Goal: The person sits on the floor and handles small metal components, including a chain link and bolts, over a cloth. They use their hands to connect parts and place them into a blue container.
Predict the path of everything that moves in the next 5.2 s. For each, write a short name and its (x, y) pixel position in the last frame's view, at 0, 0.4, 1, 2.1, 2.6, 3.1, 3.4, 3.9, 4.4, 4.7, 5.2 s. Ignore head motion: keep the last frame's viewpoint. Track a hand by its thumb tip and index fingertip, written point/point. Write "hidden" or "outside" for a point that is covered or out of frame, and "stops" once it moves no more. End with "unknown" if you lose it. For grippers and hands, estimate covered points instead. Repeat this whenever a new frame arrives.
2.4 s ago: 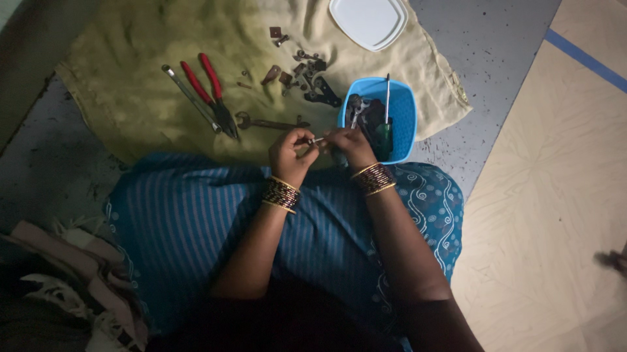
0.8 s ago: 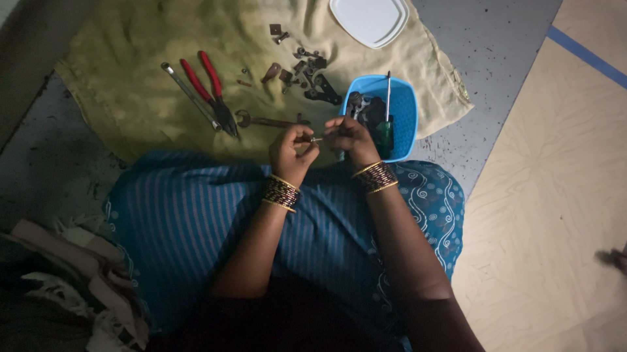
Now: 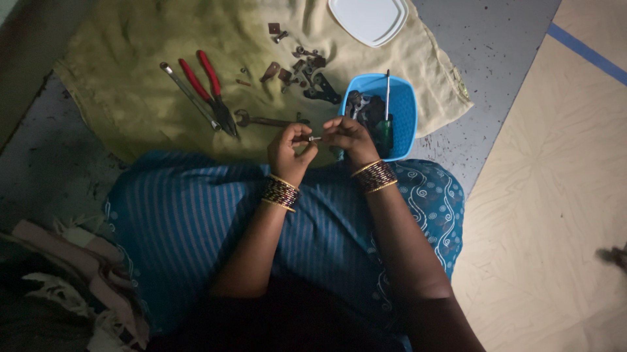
left hand: (315, 142)/(309, 131) (315, 143)/(311, 132) (316, 138)/(313, 134) (313, 134)/(312, 128) (265, 86)/(265, 80) (275, 69)/(264, 78) (244, 53)/(242, 46) (177, 51)/(183, 52) (242, 51)/(246, 51) (252, 55)/(256, 53) (340, 105)/(352, 110)
right hand: (330, 139)/(327, 127) (332, 138)/(330, 127) (326, 133)/(322, 141) (323, 139)/(320, 139) (368, 130)/(370, 125) (358, 126)/(367, 116) (375, 112)/(377, 112) (335, 121)/(333, 117) (282, 83)/(283, 79) (289, 77)/(294, 78) (350, 118)/(351, 116)

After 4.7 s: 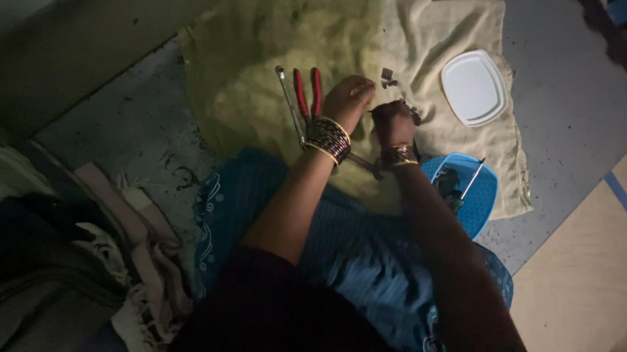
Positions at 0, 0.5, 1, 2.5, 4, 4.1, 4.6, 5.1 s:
small teal rag: hidden hidden (406, 199) (400, 180) (401, 180) (401, 179) (394, 181) (405, 176)
left hand: (373, 85)/(373, 85) (438, 156)/(440, 164) (397, 157)/(426, 169) (381, 152)/(424, 156) (390, 161)/(404, 151) (391, 160)/(406, 148) (384, 153)/(415, 147) (389, 152)/(418, 142)
right hand: (376, 113)/(379, 115) (441, 170)/(442, 169) (414, 181)/(408, 179) (403, 186)/(409, 178) (399, 188)/(408, 176) (400, 188)/(409, 178) (401, 190)/(405, 183) (411, 187)/(414, 178)

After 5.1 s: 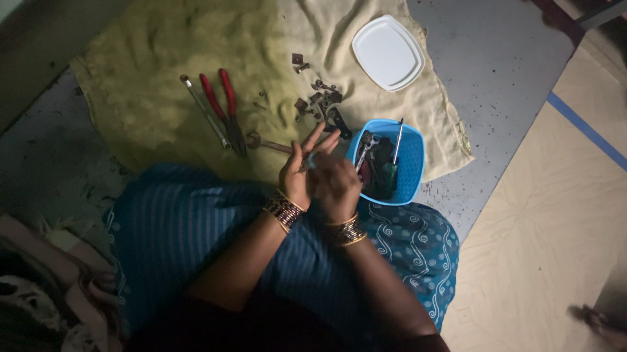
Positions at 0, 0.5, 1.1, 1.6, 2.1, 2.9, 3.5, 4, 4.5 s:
small teal rag: (312, 161) (320, 159) (321, 158) (312, 164) (307, 170) (311, 164) (313, 164) (322, 167) (339, 164)
left hand: (290, 141)/(324, 124) (284, 138)/(321, 117) (289, 140)/(329, 124) (290, 141)/(329, 130) (289, 142)/(328, 134) (289, 141)/(327, 132) (293, 142)/(329, 135) (311, 146)/(332, 128) (313, 148)/(327, 151)
right hand: (321, 171)/(321, 162) (325, 167)/(327, 160) (330, 165)/(329, 156) (323, 173)/(322, 160) (313, 177)/(314, 170) (319, 169)/(319, 160) (318, 171)/(319, 164) (330, 160)/(324, 156) (333, 167)/(342, 157)

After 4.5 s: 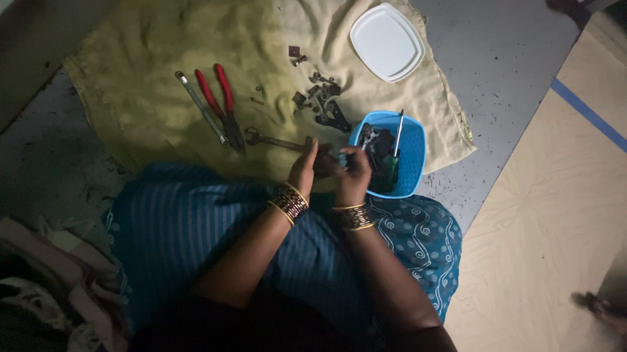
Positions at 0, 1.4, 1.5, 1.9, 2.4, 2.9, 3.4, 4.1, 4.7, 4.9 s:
small teal rag: (338, 158) (329, 153) (332, 150) (330, 154) (324, 157) (324, 152) (316, 164) (315, 173) hidden hidden
left hand: (311, 143)/(325, 145) (312, 154)/(324, 145) (314, 161)/(319, 146) (315, 153)/(327, 153) (311, 147)/(322, 143) (309, 150)/(317, 150) (295, 141)/(318, 148) (303, 160)/(318, 158) (299, 180)/(333, 169) (306, 190)/(340, 175)
right hand: (332, 162)/(340, 152) (324, 156)/(333, 147) (328, 153)/(338, 147) (323, 159)/(329, 149) (321, 164)/(327, 150) (328, 157)/(329, 146) (311, 171)/(314, 160) (314, 178)/(321, 172) (326, 209)/(330, 205) (337, 212)/(339, 211)

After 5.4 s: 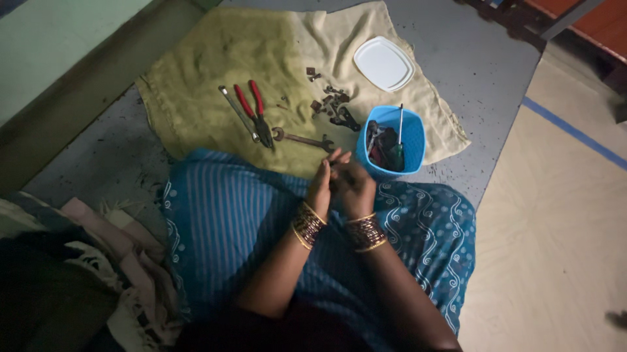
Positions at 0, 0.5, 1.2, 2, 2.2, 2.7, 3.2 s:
left hand: (322, 159)/(342, 149) (309, 153)/(338, 146) (310, 149)/(339, 149) (315, 142)/(338, 136) (314, 144)/(337, 139) (312, 144)/(339, 138) (306, 144)/(341, 141)
right hand: (335, 173)/(338, 167) (330, 166)/(334, 161) (324, 164)/(325, 160) (329, 159)/(335, 149) (325, 160)/(329, 151) (335, 150)/(342, 146) (323, 163)/(330, 156)

